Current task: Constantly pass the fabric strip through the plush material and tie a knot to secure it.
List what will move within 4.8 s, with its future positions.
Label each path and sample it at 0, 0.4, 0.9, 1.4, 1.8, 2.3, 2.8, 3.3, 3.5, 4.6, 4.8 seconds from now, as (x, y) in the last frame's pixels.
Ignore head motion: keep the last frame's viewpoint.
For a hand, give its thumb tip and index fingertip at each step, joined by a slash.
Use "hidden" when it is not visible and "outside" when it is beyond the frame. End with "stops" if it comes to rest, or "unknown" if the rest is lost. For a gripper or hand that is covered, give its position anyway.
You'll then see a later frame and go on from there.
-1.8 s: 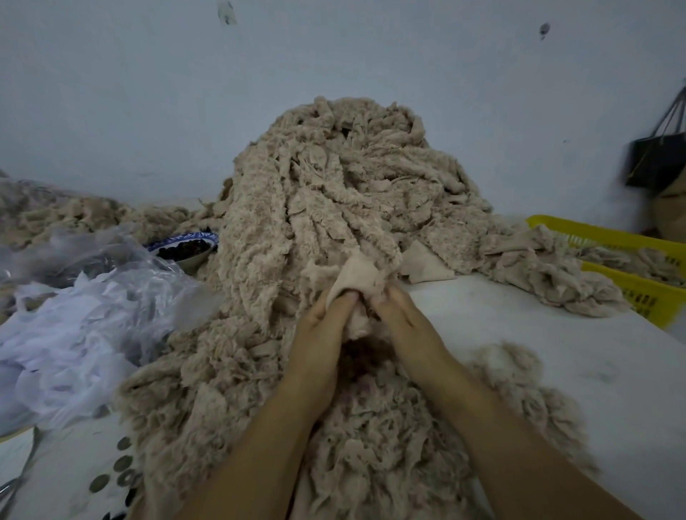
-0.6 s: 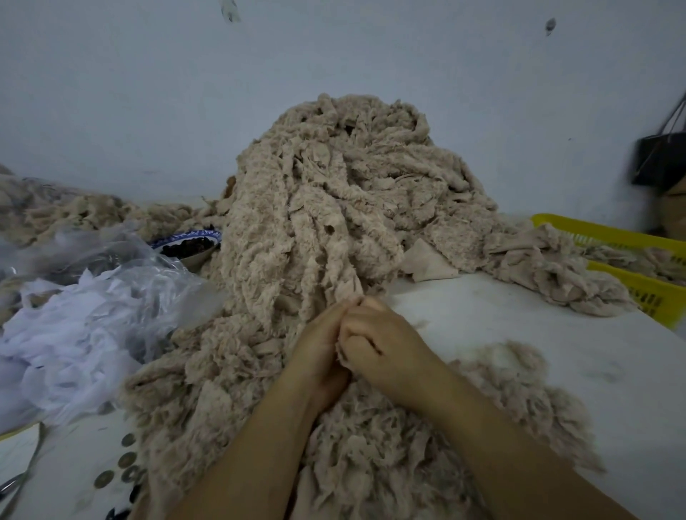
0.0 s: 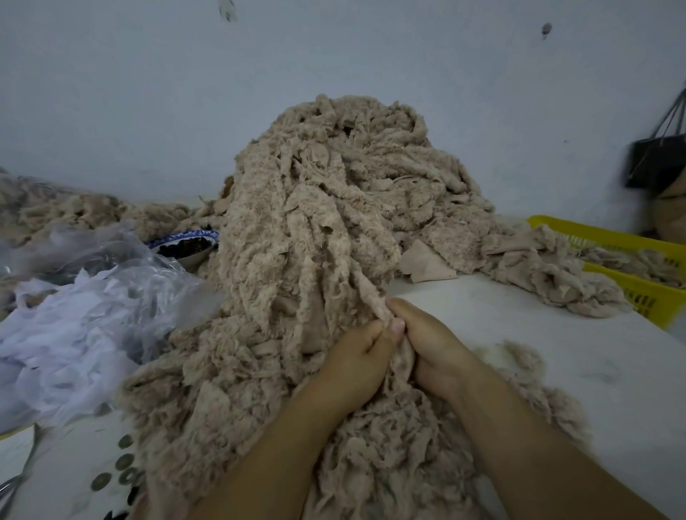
beige plush fabric piece: (394, 343) (380, 327) (349, 339) (376, 307) (371, 318) (377, 340) (410, 324) (379, 325) (372, 329) (387, 341) (385, 350)
left hand: (400, 317)/(387, 352) (366, 302)/(358, 333) (323, 286)/(339, 310) (366, 293)/(380, 320) (334, 287)/(355, 288) (360, 295)/(378, 309) (418, 335)/(407, 371) (348, 287)/(356, 289) (340, 287)/(351, 290) (357, 294)/(368, 309) (373, 292)/(376, 306)
right hand: (381, 298)/(362, 309) (389, 291)/(384, 303) (350, 328)/(369, 340) (385, 290)/(362, 296) (399, 280)/(396, 309) (387, 287)/(371, 296) (439, 271)/(401, 293) (417, 266)/(385, 297) (409, 275)/(379, 285) (394, 271)/(368, 291) (379, 282)/(377, 306)

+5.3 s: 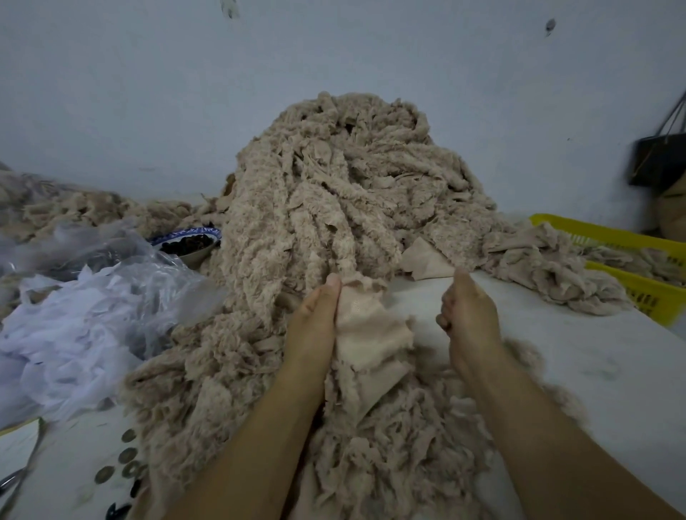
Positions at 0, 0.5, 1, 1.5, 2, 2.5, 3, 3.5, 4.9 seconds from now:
beige plush fabric piece: (370, 338) (380, 348) (380, 348) (353, 333) (335, 313) (365, 309) (337, 296) (345, 302) (348, 289)
left hand: (341, 272)/(366, 291) (364, 284)/(390, 306) (364, 290)/(376, 308) (317, 272)/(336, 278) (290, 271)/(309, 264) (336, 286)/(355, 286) (310, 274)/(324, 281) (313, 277)/(335, 278) (329, 280)/(330, 263)
right hand: (456, 267)/(450, 299) (374, 296)/(361, 298) (385, 271)/(367, 291) (424, 271)/(419, 290) (366, 287)/(349, 307) (402, 270)/(385, 276) (365, 292)/(375, 316) (350, 287)/(347, 285) (369, 278)/(360, 282)

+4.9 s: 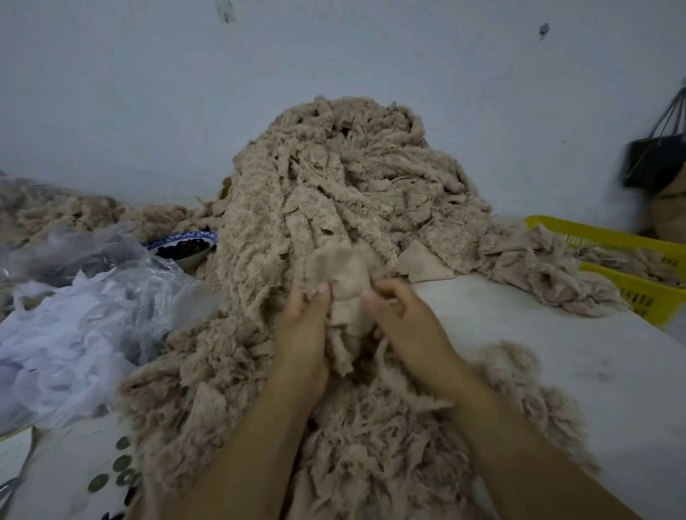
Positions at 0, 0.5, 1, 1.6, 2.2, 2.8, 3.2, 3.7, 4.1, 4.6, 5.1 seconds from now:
beige plush fabric piece: (346, 295) (491, 218) (607, 327) stops
beige plush fabric piece: hidden hidden (356, 308) (375, 306) (354, 312) (366, 312) (367, 319) (356, 308) (397, 357) (376, 321) (354, 314)
left hand: (327, 285)/(327, 269) (320, 286)/(340, 284) (347, 293)/(317, 276) (414, 345)/(416, 352) (329, 307)/(343, 298) (328, 295)/(347, 296) (351, 296)/(369, 302) (337, 296)/(352, 297) (390, 339)/(405, 293) (339, 289)/(340, 311) (334, 286)/(352, 290)
right hand: (367, 285)/(358, 288) (471, 248)/(440, 249) (370, 310)/(375, 336) (387, 291)/(375, 298) (427, 268)/(406, 272) (403, 282)/(397, 308) (381, 280)/(366, 303) (413, 289)/(406, 308) (393, 276)/(370, 299) (406, 282)/(387, 285) (396, 296)/(379, 294)

